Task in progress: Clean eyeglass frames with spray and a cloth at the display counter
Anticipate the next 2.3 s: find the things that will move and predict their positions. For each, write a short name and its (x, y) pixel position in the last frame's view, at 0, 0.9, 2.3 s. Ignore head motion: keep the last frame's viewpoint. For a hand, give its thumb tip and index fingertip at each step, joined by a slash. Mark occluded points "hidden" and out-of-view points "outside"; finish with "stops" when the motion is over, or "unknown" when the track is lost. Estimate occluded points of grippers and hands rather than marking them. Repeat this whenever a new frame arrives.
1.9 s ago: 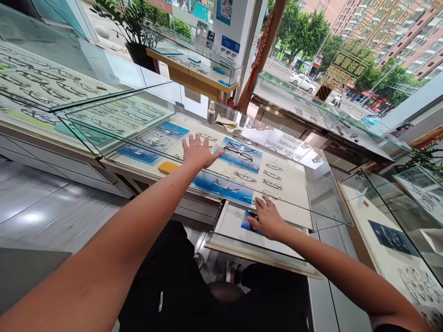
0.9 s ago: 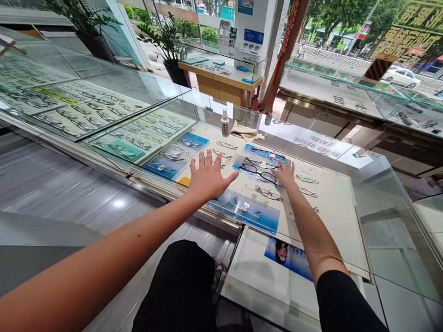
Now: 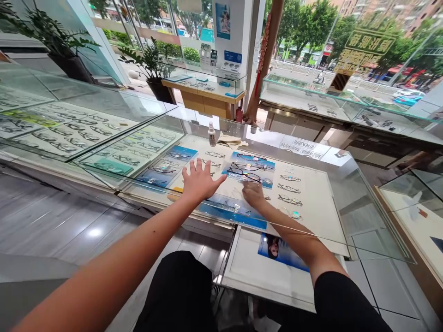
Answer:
left hand: (226, 174)/(209, 161) (203, 189)/(207, 182) (198, 212)/(199, 215)
right hand: (242, 191)/(243, 192) (301, 306)/(303, 267) (298, 233)/(305, 205)

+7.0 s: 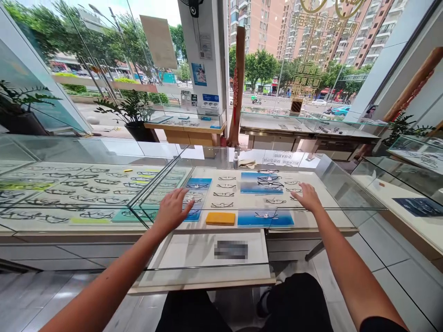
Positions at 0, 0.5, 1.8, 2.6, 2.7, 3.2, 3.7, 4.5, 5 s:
black round eyeglasses: (269, 181) (269, 181) (267, 181) (243, 209) (244, 202) (251, 199) stops
left hand: (193, 199)/(189, 190) (194, 210)/(184, 196) (187, 209)/(169, 198) (189, 210)/(173, 202) stops
right hand: (293, 191)/(299, 184) (293, 191)/(300, 184) (270, 185)/(270, 186) (245, 210)/(247, 210) (247, 202)/(249, 203) (254, 198)/(254, 200) (248, 206)/(244, 205) (274, 174)/(273, 175) (270, 175)/(271, 175)

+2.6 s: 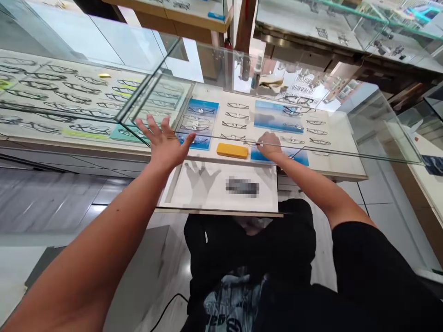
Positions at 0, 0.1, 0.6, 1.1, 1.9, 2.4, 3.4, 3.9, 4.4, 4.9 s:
black round eyeglasses: (255, 145) (256, 137) (262, 136) stops
dark thin-rimmed eyeglasses: (298, 102) (298, 102) (298, 102) (298, 102) (300, 101) (292, 103) (292, 120) (251, 179) (259, 125) (259, 116)
right hand: (258, 146)/(259, 147) (261, 137)/(262, 139) (268, 135)/(266, 137) (262, 142)/(256, 140) (307, 104)/(304, 105) (298, 106)/(298, 108) (293, 126)/(299, 128) (260, 180)/(261, 182) (266, 134)/(262, 132) (265, 121)/(263, 120)

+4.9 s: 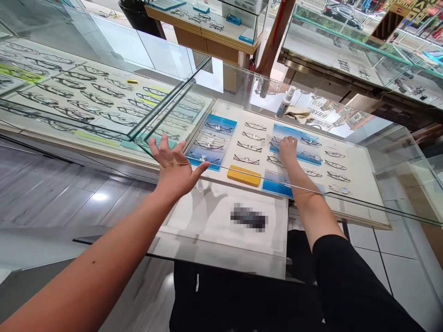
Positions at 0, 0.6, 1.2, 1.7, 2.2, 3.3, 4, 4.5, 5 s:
right hand: (283, 147)/(281, 145) (284, 150)/(283, 148) (278, 140)/(281, 138) (279, 138)/(281, 136) (291, 130)/(289, 130) (276, 155)/(277, 156) (278, 154)/(279, 153) (265, 200)/(270, 206) (336, 170)/(335, 168)

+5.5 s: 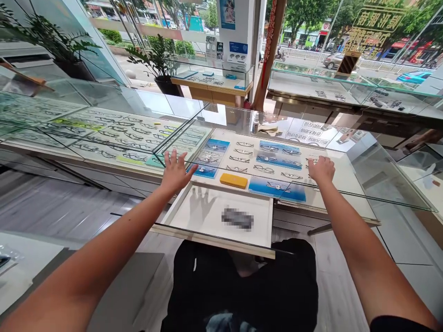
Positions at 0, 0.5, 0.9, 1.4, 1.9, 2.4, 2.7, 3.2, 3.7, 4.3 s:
yellow glasses case: (234, 181) (234, 181) (234, 181) (234, 183) (228, 184) (209, 201) (204, 204) stops
red-framed eyeglasses: (237, 168) (237, 168) (237, 168) (237, 168) (237, 168) (237, 168) (237, 168) (237, 168) (235, 170) (236, 187)
left hand: (196, 166)/(185, 154) (197, 172)/(194, 167) (228, 194)/(235, 184) (236, 188)/(242, 183) (223, 192)/(233, 182) (202, 211)/(214, 199) (210, 214)/(216, 202) (229, 189)/(229, 183) (235, 182)/(237, 174) (235, 201)/(242, 189)

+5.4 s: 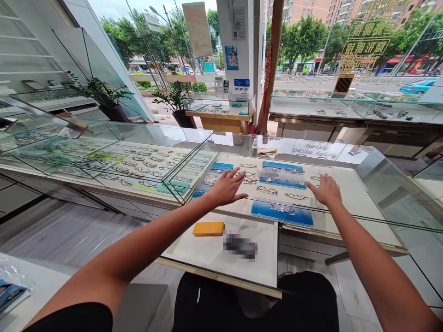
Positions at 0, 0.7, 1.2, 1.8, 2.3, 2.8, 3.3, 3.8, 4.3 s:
left hand: (248, 195)/(248, 179) (229, 213)/(223, 213) (200, 211)/(195, 213) (187, 208)/(182, 210) (198, 219)/(192, 220) (208, 229)/(201, 229) (231, 234)/(225, 234) (241, 190)/(241, 190) (242, 180)/(243, 181)

